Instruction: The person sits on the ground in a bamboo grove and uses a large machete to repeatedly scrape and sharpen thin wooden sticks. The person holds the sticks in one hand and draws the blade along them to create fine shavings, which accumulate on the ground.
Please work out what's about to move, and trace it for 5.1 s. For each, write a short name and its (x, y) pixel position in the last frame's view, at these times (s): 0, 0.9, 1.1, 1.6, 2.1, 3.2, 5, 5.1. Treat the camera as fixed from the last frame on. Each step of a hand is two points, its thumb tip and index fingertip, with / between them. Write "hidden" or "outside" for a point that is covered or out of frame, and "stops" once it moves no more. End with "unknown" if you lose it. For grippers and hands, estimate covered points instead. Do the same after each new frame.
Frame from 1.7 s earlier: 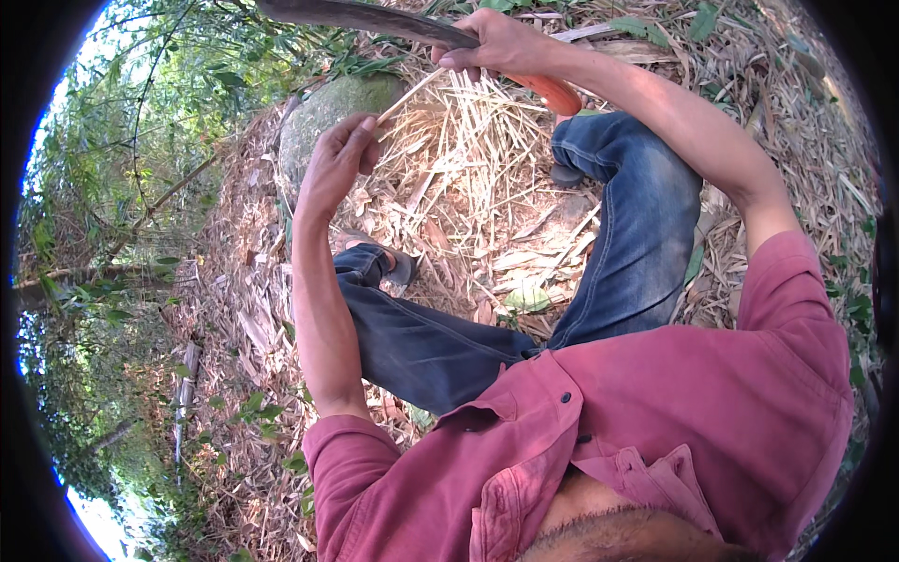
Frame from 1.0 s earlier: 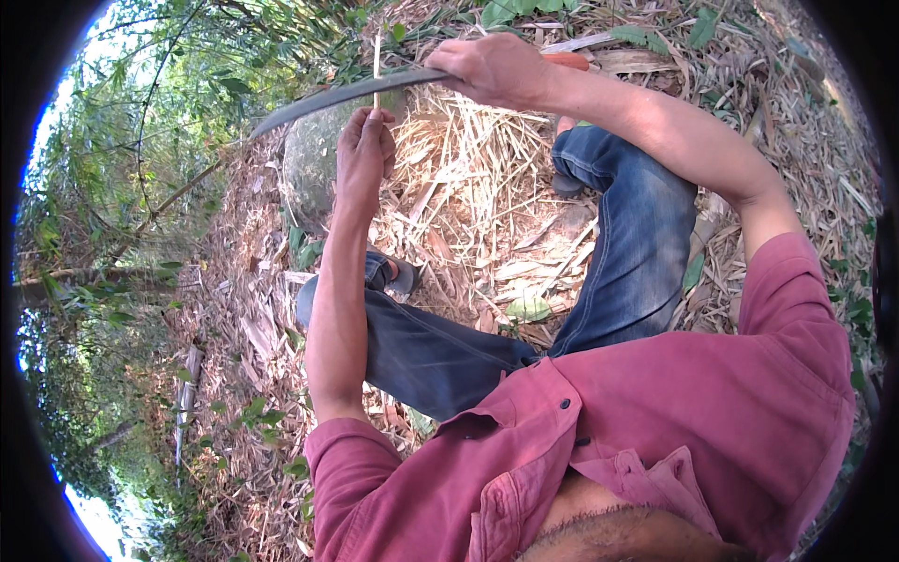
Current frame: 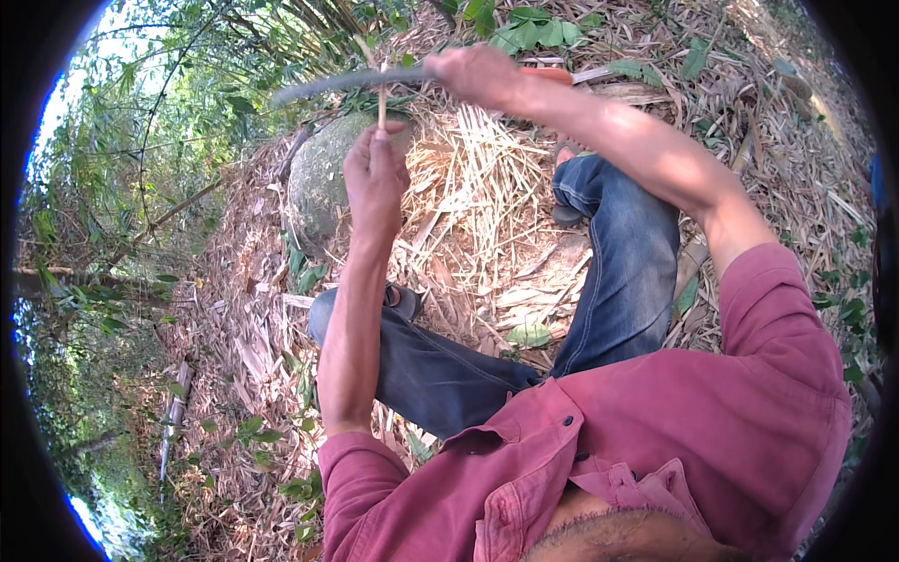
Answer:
machete with orange handle: (410, 73) (444, 53) (437, 61) (435, 65) (434, 122) (442, 69) (418, 126) (420, 123)
thin bamboo stick: (382, 105) (414, 96) (394, 102) (399, 113) (396, 107) (383, 115) stops
left hand: (391, 130)/(408, 132) (410, 136)/(426, 140) (401, 135)/(418, 136) (398, 143)/(414, 147) (398, 141)/(413, 141) (382, 144)/(398, 144) (381, 148)/(396, 129) (379, 147)/(390, 147)
right hand: (440, 72)/(444, 67) (464, 69)/(474, 63) (471, 73)/(481, 65) (454, 79)/(468, 74) (461, 114)/(458, 103) (470, 71)/(482, 72) (444, 122)/(436, 110) (445, 118)/(442, 108)

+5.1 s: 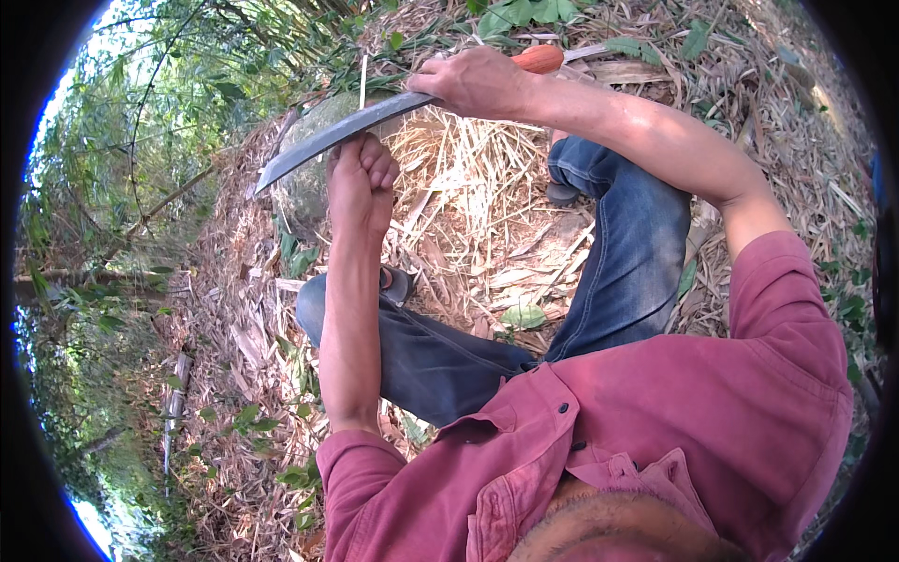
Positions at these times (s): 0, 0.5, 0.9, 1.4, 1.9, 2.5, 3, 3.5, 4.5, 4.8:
machete with orange handle: (402, 103) (423, 49) (406, 102) (417, 87) (416, 91) (409, 72) (413, 72) (404, 112) (410, 77) (470, 20)
thin bamboo stick: (362, 96) (353, 101) (364, 97) (370, 92) (379, 90) (376, 96) (370, 95) (385, 98) (354, 112) (358, 117)
left hand: (359, 130)/(370, 129) (351, 134)/(364, 110) (356, 134)/(370, 114) (368, 131)/(377, 111) (380, 128)/(383, 109) (378, 132)/(375, 114) (375, 134)/(385, 116) (390, 129)/(400, 128) (357, 133)/(372, 124) (356, 145)/(373, 140)
right hand: (428, 97)/(425, 86) (448, 56)/(448, 48) (436, 90)/(429, 79) (443, 84)/(442, 73) (440, 87)/(439, 77) (438, 80)/(439, 72) (440, 77)/(438, 65) (430, 108)/(423, 96) (446, 61)/(434, 57) (496, 39)/(504, 33)

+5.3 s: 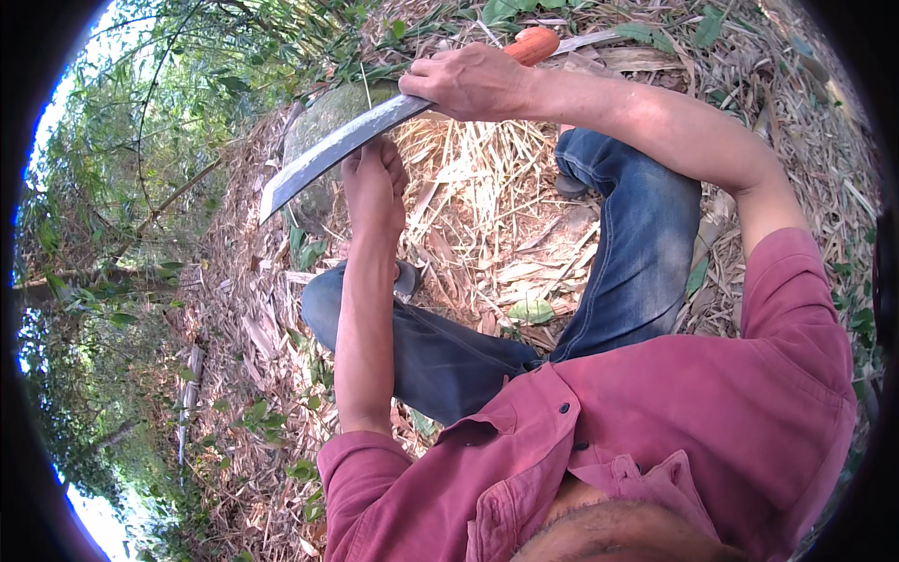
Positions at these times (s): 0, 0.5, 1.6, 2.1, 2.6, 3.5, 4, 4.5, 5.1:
machete with orange handle: (400, 108) (395, 89) (417, 37) (445, 36) (400, 62) (388, 133) (389, 137) (388, 136) (395, 139)
thin bamboo stick: (369, 101) (365, 115) (380, 102) (424, 99) (393, 108) (386, 121) hidden hidden hidden
left hand: (377, 133)/(384, 142) (370, 135)/(378, 126) (385, 140)/(388, 118) (423, 136)/(422, 120) (394, 124)/(405, 120) (387, 134)/(401, 142) (398, 143)/(401, 138) (403, 136)/(408, 133) (406, 139)/(407, 136)
right hand: (424, 92)/(422, 85) (422, 85)/(413, 71) (432, 60)/(450, 64) (424, 67)/(431, 71) (402, 97)/(405, 94) (416, 124)/(384, 114) (425, 117)/(401, 114) (424, 121)/(409, 116) (426, 120)/(415, 115)

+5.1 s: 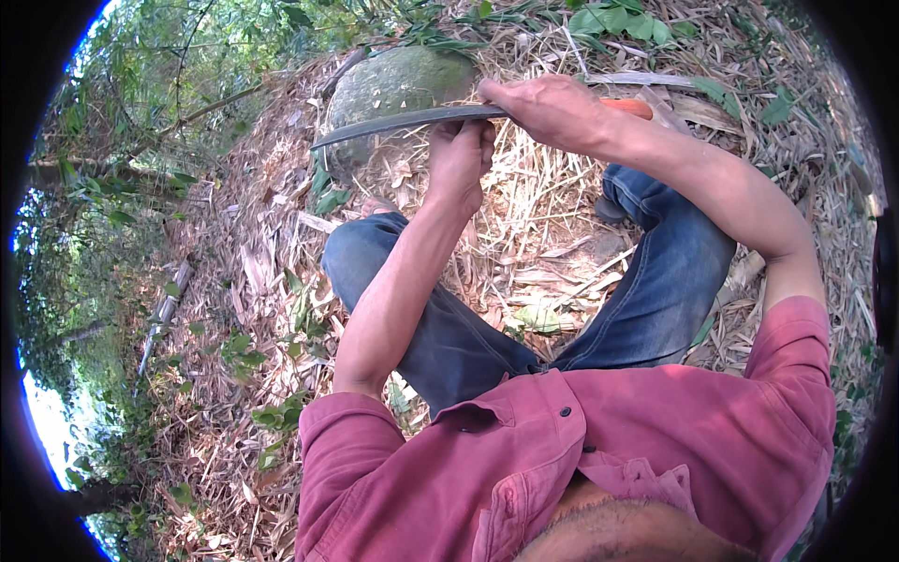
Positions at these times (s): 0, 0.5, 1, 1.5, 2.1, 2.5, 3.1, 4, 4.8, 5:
machete with orange handle: (475, 111) (473, 110) (484, 106) (483, 106) (479, 102) (502, 59) (458, 96) (464, 105) (495, 56) (492, 56)
thin bamboo stick: hidden hidden hidden hidden hidden (426, 96) hidden hidden (466, 111) (441, 119)
left hand: (484, 115)/(486, 112) (481, 114)/(481, 114) (488, 110)/(491, 112) (489, 112)/(490, 111) (494, 107)/(504, 113) (426, 93)/(440, 97) (468, 96)/(478, 106) (473, 103)/(479, 107) (451, 97)/(462, 96) (424, 92)/(431, 90)
right hand: (511, 104)/(502, 95) (505, 105)/(485, 93) (516, 102)/(498, 90) (522, 101)/(500, 91) (508, 93)/(491, 84) (522, 80)/(528, 74) (493, 105)/(466, 81) (505, 97)/(483, 89) (509, 97)/(527, 108) (484, 97)/(500, 109)

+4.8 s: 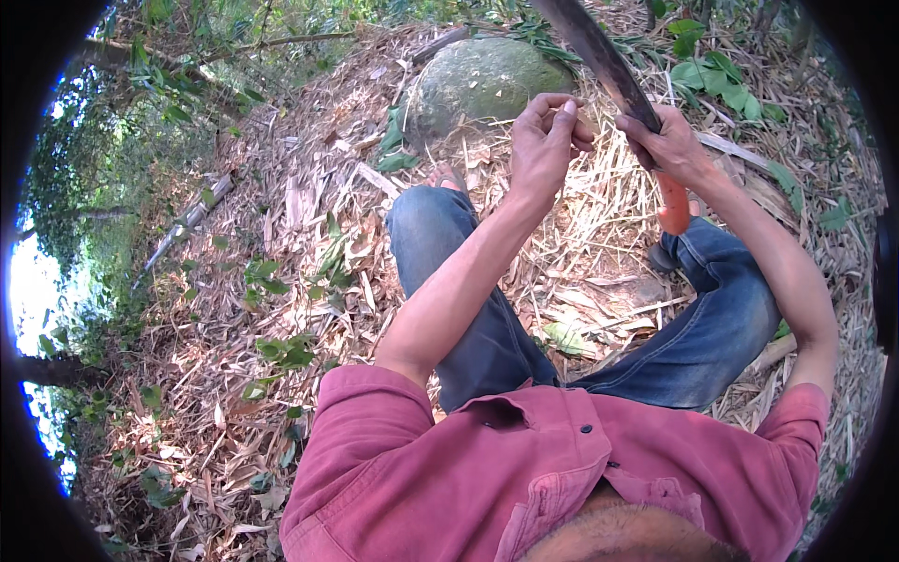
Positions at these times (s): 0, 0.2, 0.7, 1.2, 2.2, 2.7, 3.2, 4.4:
machete with orange handle: (618, 81) (621, 81) (573, 105) (595, 103) (719, 85) (670, 94) (613, 125) (607, 101)
thin bamboo stick: (580, 121) (555, 120) (552, 126) (559, 117) (542, 66) (610, 110) (627, 104) (617, 82)
left hand: (572, 103)/(580, 106) (549, 89)/(554, 90) (523, 83)/(523, 84) (550, 89)/(557, 91) (534, 97)/(548, 94) (592, 137)/(599, 147) (612, 134)/(622, 146) (601, 110)/(607, 119)
right hand: (620, 123)/(630, 139) (604, 115)/(611, 131) (572, 159)/(580, 158) (584, 116)/(582, 124) (711, 108)/(717, 116) (681, 120)/(694, 119) (648, 135)/(647, 123) (647, 107)/(639, 95)

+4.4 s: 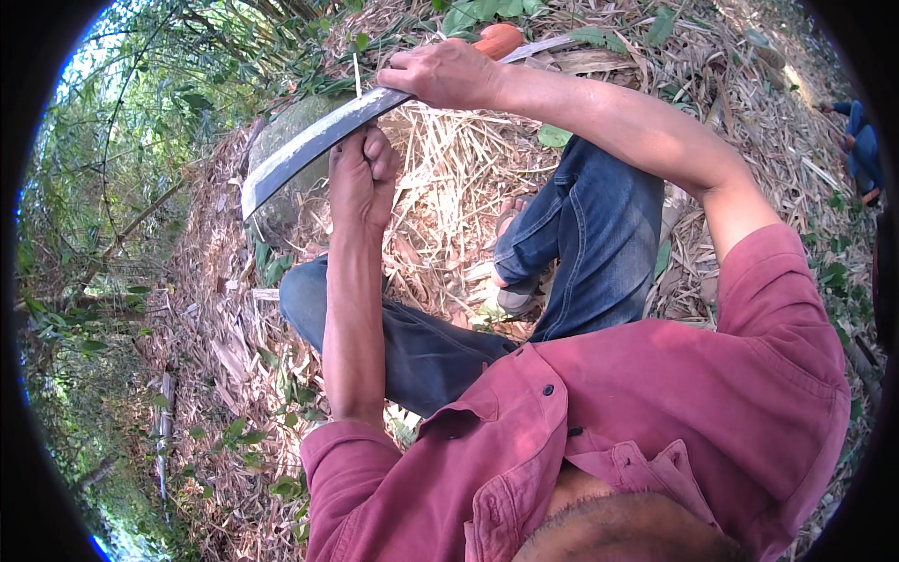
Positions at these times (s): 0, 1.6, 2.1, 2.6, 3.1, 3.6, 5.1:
machete with orange handle: (368, 105) (375, 110) (372, 124) (367, 125) (369, 117) (381, 70) (369, 127)
thin bamboo stick: (358, 87) (380, 105) (377, 103) (367, 101) (372, 95) (332, 114) (366, 103)
left hand: (363, 118)/(371, 121) (376, 127)/(390, 127) (380, 131)/(391, 129) (369, 129)/(380, 137) (370, 122)/(380, 131) (351, 132)/(361, 140) (368, 142)/(383, 142)
right hand: (402, 82)/(390, 78) (391, 124)/(397, 119) (397, 123)/(399, 107) (397, 114)/(395, 99) (403, 99)/(395, 89) (424, 58)/(427, 54) (406, 112)/(405, 96)

